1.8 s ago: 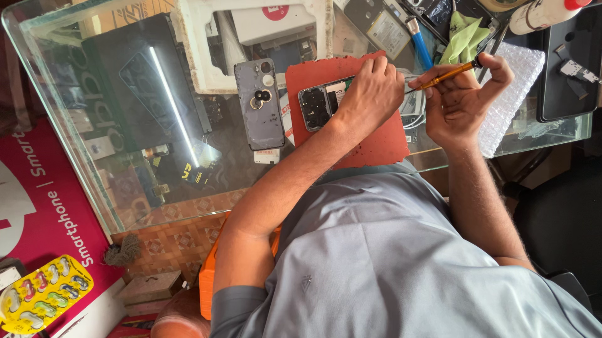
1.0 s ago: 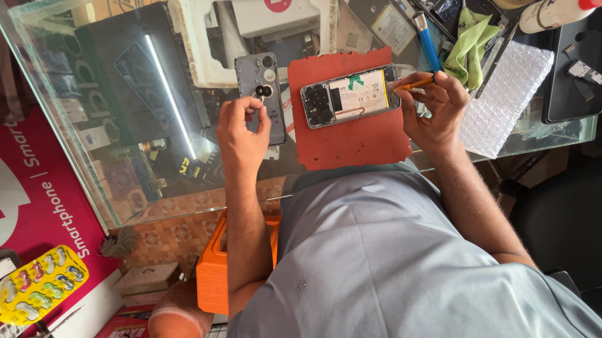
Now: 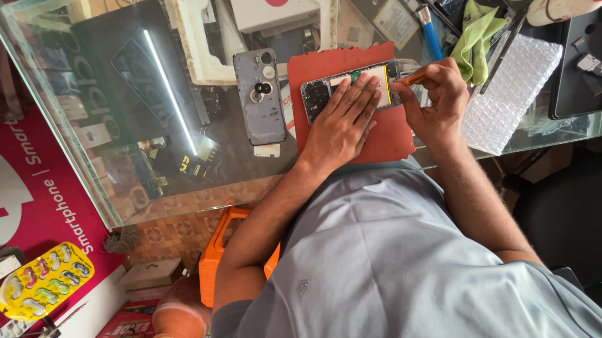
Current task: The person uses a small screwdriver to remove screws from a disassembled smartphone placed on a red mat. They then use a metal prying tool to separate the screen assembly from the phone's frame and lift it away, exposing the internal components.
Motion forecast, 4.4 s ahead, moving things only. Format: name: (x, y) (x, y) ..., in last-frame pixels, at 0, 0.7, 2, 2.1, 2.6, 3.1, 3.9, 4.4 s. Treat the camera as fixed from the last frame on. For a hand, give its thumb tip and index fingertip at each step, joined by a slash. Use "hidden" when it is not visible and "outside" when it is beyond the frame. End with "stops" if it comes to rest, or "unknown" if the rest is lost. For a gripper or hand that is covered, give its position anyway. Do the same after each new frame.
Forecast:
small orange screwdriver: (419, 78) (415, 82) (407, 84) (408, 82) (416, 78) (413, 87) (428, 73) (455, 66)
left hand: (374, 122)/(378, 89) (374, 121)/(379, 87) (372, 122)/(378, 90) (372, 121)/(378, 89) (373, 122)/(378, 89) (374, 122)/(379, 91) (381, 105)/(379, 86) (385, 93)/(384, 90)
right hand: (397, 87)/(427, 68) (400, 88)/(421, 77) (401, 87)/(419, 77) (401, 90)/(422, 78) (399, 82)/(428, 66) (405, 93)/(427, 77) (416, 81)/(452, 62) (436, 79)/(496, 47)

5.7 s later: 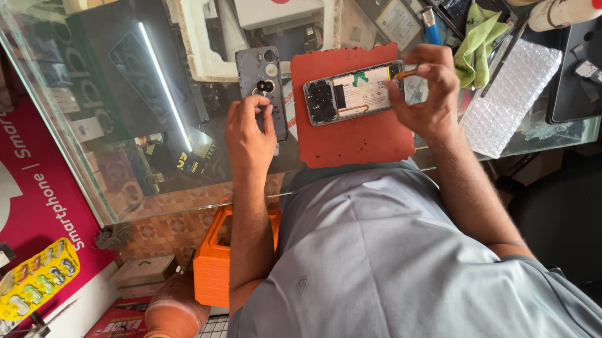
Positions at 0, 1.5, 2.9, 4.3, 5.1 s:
small orange screwdriver: (408, 74) (419, 68) (457, 114) (452, 56) (424, 60)
left hand: (269, 106)/(263, 103) (379, 113)/(383, 96) (390, 85)/(392, 81) (267, 118)/(261, 98) (353, 123)/(319, 72)
right hand: (397, 76)/(424, 67) (400, 75)/(435, 58) (461, 87)/(449, 76) (431, 65)/(487, 48) (412, 66)/(439, 57)

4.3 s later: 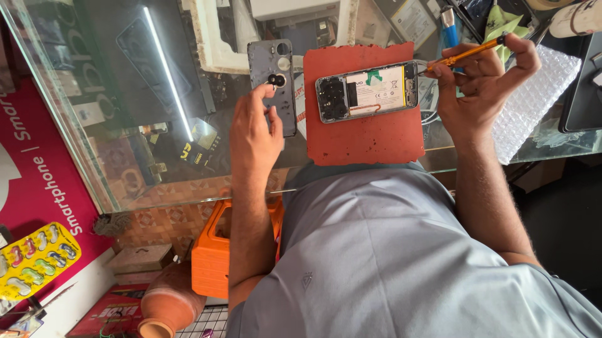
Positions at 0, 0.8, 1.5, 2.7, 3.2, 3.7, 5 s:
opened smartphone: (367, 92) (368, 90) (372, 90) (369, 90) (369, 93) (368, 88) (369, 108)
small orange screwdriver: (463, 55) (436, 57) (438, 59) (439, 50) (444, 56) (489, 48) (434, 72)
green cloth: (503, 28) (503, 28) (503, 28) (503, 28) (503, 28) (503, 28) (513, 37)
left hand: (272, 110)/(268, 90) (359, 119)/(328, 65) (360, 117)/(326, 64) (358, 118)/(330, 64) (385, 86)/(383, 64) (395, 78)/(395, 73) (361, 106)/(349, 103)
right hand: (441, 64)/(500, 48) (422, 64)/(451, 55) (427, 65)/(451, 57) (423, 59)/(451, 44) (433, 61)/(465, 45) (459, 61)/(529, 28) (500, 54)/(506, 55)

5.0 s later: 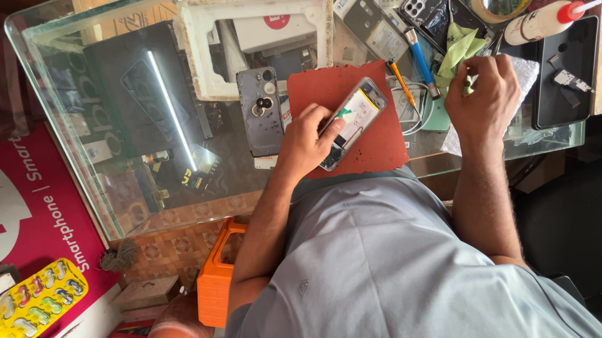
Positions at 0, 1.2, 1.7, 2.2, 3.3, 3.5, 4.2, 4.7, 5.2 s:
opened smartphone: (349, 124) (315, 118) (310, 112) (306, 110) (318, 118) (316, 119) (307, 119) stops
green cloth: (460, 54) (538, 37) (526, 40) stops
metal prying tool: hidden (472, 50) (480, 52) (507, 74) (457, 155) (456, 156) (443, 172) (420, 177) (387, 187)
left hand: (341, 122)/(331, 121) (295, 123)/(328, 97) (316, 114)/(307, 98) (301, 103)/(306, 99) (287, 102)/(313, 114) (288, 102)/(311, 114) (289, 108)/(309, 117) (290, 110)/(309, 118) (284, 117)/(308, 123)
right hand: (463, 66)/(469, 67) (561, 63)/(569, 49) (485, 83)/(491, 83) (521, 70)/(532, 71) (381, 142)/(397, 139) (382, 144)/(396, 140) (372, 150)/(388, 149) (370, 147)/(385, 151) (368, 150)/(377, 158)

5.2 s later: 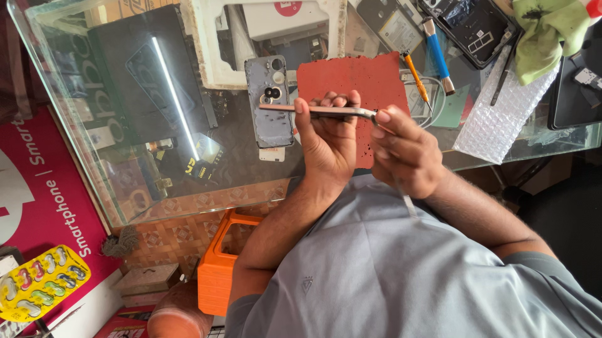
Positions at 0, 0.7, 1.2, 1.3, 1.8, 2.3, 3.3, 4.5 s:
opened smartphone: (317, 111) (314, 110) (297, 110) (281, 111) (232, 105) (180, 118) (328, 109) (336, 111)
metal prying tool: (399, 178) (387, 159) (364, 147) (348, 145) (298, 125) (288, 115) (444, 169) (457, 155)
left hand: (295, 104)/(318, 111) (303, 102)/(313, 108) (295, 101)/(295, 104) (277, 100)/(277, 101) (226, 88)/(224, 88) (167, 102)/(178, 101) (312, 95)/(335, 109) (325, 102)/(354, 111)
right hand: (381, 139)/(390, 147) (376, 118)/(383, 115) (362, 113)/(365, 103) (345, 114)/(348, 101) (292, 114)/(299, 100) (282, 118)/(285, 103) (383, 133)/(405, 137) (389, 123)/(410, 130)

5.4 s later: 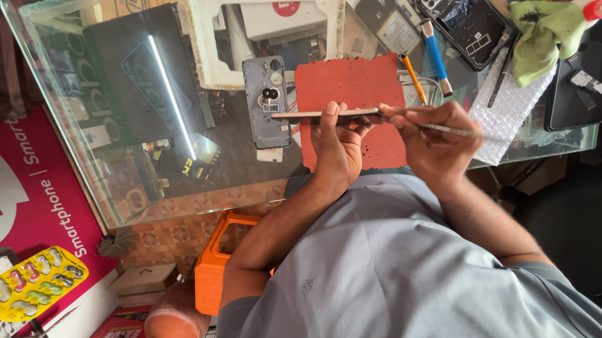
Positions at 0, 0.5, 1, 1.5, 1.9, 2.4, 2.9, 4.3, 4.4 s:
opened smartphone: (328, 116) (320, 111) (322, 109) (327, 104) (331, 106) (324, 104) (321, 109) (326, 123) (314, 133)
metal prying tool: (450, 131) (453, 138) (430, 147) (454, 110) (444, 97) (452, 154) (424, 140) (416, 175) (422, 152)
left hand: (330, 106)/(337, 108) (329, 101)/(322, 103) (335, 99)/(313, 96) (349, 100)/(318, 92) (353, 104)/(327, 94) (335, 102)/(313, 85) (329, 96)/(300, 87) (313, 106)/(304, 77) (284, 109)/(311, 66)
right hand: (398, 114)/(415, 119) (405, 133)/(420, 129) (392, 127)/(405, 133) (390, 112)/(404, 112) (392, 113)/(407, 116) (385, 128)/(402, 127) (363, 120)/(383, 122) (365, 138)/(384, 141) (382, 133)/(403, 131)

